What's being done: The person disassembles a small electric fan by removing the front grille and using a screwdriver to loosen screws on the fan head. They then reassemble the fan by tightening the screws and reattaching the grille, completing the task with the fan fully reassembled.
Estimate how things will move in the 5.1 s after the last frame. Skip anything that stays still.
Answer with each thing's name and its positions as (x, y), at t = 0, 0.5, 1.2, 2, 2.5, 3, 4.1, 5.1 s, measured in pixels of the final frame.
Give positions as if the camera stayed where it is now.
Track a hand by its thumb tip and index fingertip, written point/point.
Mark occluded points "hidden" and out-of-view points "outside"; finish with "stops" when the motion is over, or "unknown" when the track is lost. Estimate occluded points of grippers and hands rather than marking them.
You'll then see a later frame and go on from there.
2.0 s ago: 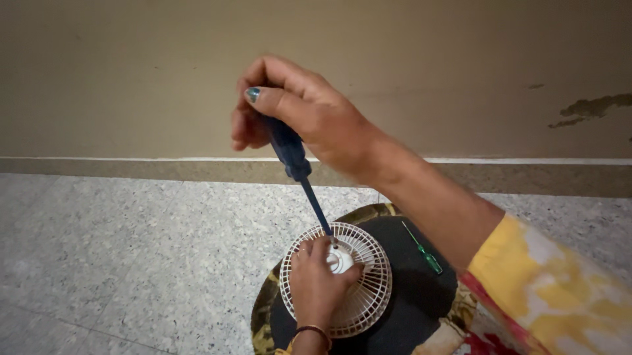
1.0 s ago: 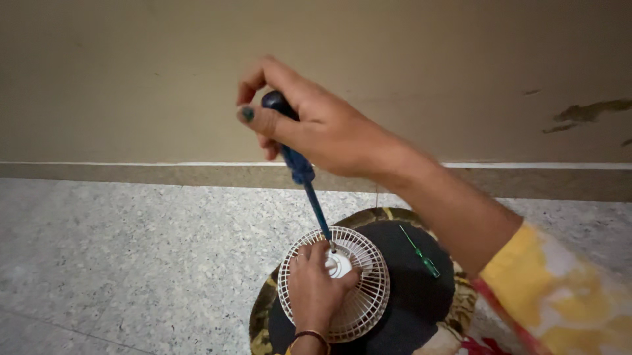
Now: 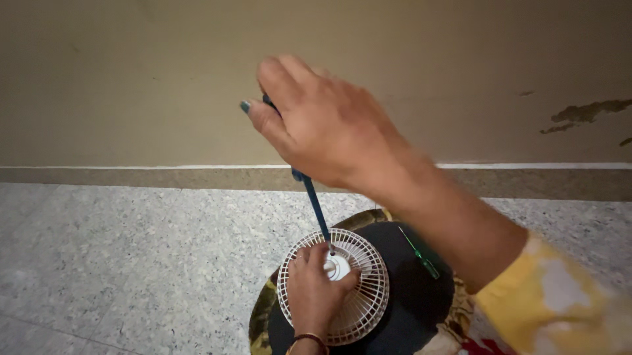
right hand: (255, 105)/(273, 87) (257, 129)/(284, 105) (244, 144)/(231, 100) (263, 138)/(287, 108) (259, 142)/(277, 127) (265, 136)/(272, 102) (261, 131)/(241, 99) (269, 127)/(230, 103)

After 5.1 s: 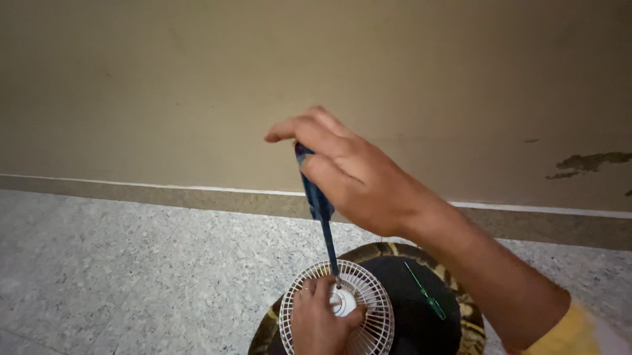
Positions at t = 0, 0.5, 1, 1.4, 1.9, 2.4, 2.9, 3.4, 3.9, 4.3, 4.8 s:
large blue screwdriver: (320, 207) (317, 213) (320, 214) (324, 211) (329, 210) (317, 213) (333, 206) (343, 188) (341, 199) (332, 201) (328, 208)
right hand: (303, 164)/(269, 139) (288, 163)/(287, 145) (287, 157)/(296, 145) (296, 170)/(288, 138) (301, 174)/(321, 149) (292, 181)/(281, 156) (307, 144)/(309, 135) (320, 113)/(322, 109) (321, 139)/(323, 133) (315, 149)/(300, 126) (294, 159)/(316, 127)

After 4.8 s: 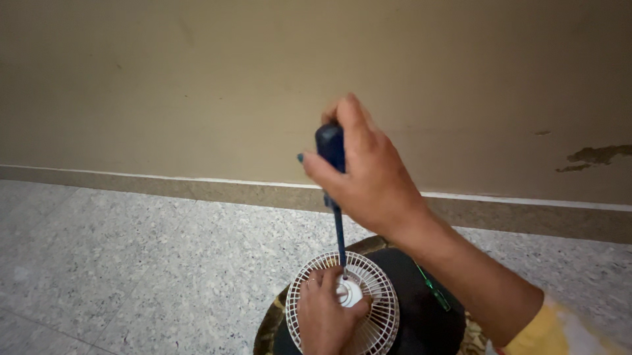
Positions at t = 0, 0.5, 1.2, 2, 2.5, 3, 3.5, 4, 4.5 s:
large blue screwdriver: (333, 199) (333, 200) (330, 206) (328, 205) (355, 177) (344, 193) (327, 200) (334, 203) (329, 204)
right hand: (299, 151)/(321, 119) (313, 153)/(284, 139) (305, 171)/(283, 151) (293, 162)/(295, 146) (320, 104)/(329, 97) (317, 137)/(324, 130) (300, 157)/(295, 130) (292, 166)/(267, 155) (294, 158)/(268, 134)

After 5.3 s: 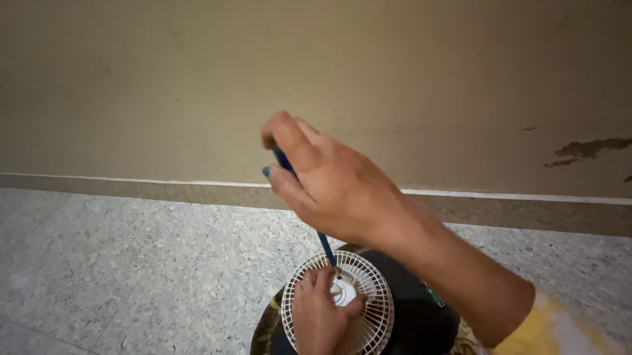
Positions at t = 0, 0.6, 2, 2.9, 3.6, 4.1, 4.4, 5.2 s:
large blue screwdriver: (305, 203) (315, 201) (316, 203) (430, 223) (488, 299) stops
small green screwdriver: (430, 290) (430, 290) (430, 290) (430, 290) (411, 267) (408, 266) (425, 238) (305, 325)
small white fan with yellow clamp: (341, 301) (340, 301) (340, 298) (337, 297) (332, 297) (332, 301) (332, 301) (358, 296)
left hand: (362, 300)/(334, 269) (363, 300)/(333, 268) (359, 300)/(332, 268) (359, 297)/(333, 265) (357, 294)/(326, 266) (271, 321)/(276, 340) outside outside
right hand: (268, 170)/(270, 133) (284, 159)/(272, 117) (284, 164)/(291, 144) (342, 256)/(358, 254) (421, 298)/(425, 295) (436, 285)/(427, 272) (429, 248)/(435, 242) (318, 322)/(322, 318)

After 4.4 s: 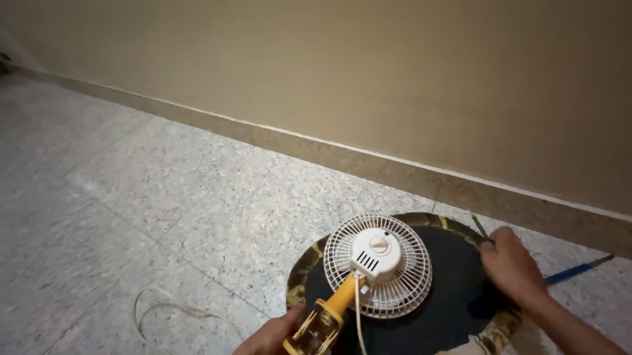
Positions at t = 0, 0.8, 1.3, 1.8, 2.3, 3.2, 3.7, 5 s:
small green screwdriver: (483, 232) (357, 265) (356, 283) (326, 293) (315, 301) (314, 307) (319, 303) (350, 233)
small white fan with yellow clamp: (374, 264) (401, 264) (416, 286) (426, 305) (427, 304) (426, 305) (428, 308) (415, 287)
left hand: (301, 303)/(318, 320) (314, 288)/(312, 290) (314, 279)/(322, 268) (323, 278)/(331, 283) (321, 277)/(329, 283) (323, 280)/(331, 292) (327, 273)/(335, 282) (319, 272)/(331, 287)
right hand: (484, 242)/(491, 239) (368, 267)/(371, 266) (353, 293)/(351, 278) (339, 298)/(328, 287) (332, 280)/(321, 285) (335, 286)/(346, 286) (333, 290)/(324, 288) (343, 243)/(346, 238)

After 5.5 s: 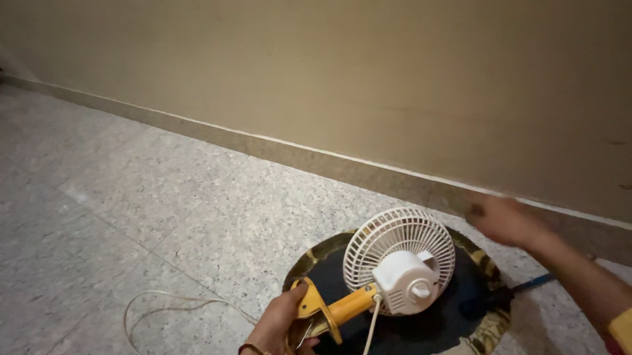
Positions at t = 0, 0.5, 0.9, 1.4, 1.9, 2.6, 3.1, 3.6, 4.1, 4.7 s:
small green screwdriver: (473, 211) (471, 253) (455, 228) (454, 232) (433, 214) (430, 219) (425, 219) (460, 238) (458, 237) (417, 282)
small white fan with yellow clamp: (397, 276) (398, 277) (392, 278) (383, 278) (382, 279) (386, 284) (386, 291) (387, 293) (380, 270) (361, 250)
left hand: (304, 284)/(317, 295) (307, 283)/(321, 298) (309, 290)/(300, 307) (320, 302)/(296, 295) (327, 278)/(322, 277) (349, 265)/(331, 261) (366, 274)/(340, 252) (374, 280)/(352, 250) (365, 261)/(340, 243) (364, 257)/(319, 251)
right hand: (465, 216)/(467, 208) (483, 260)/(484, 262) (459, 239)/(466, 241) (462, 241)/(464, 242) (436, 224)/(436, 220) (434, 231)/(434, 226) (431, 230)/(429, 223) (455, 244)/(458, 240) (455, 248)/(458, 239) (418, 290)/(413, 279)

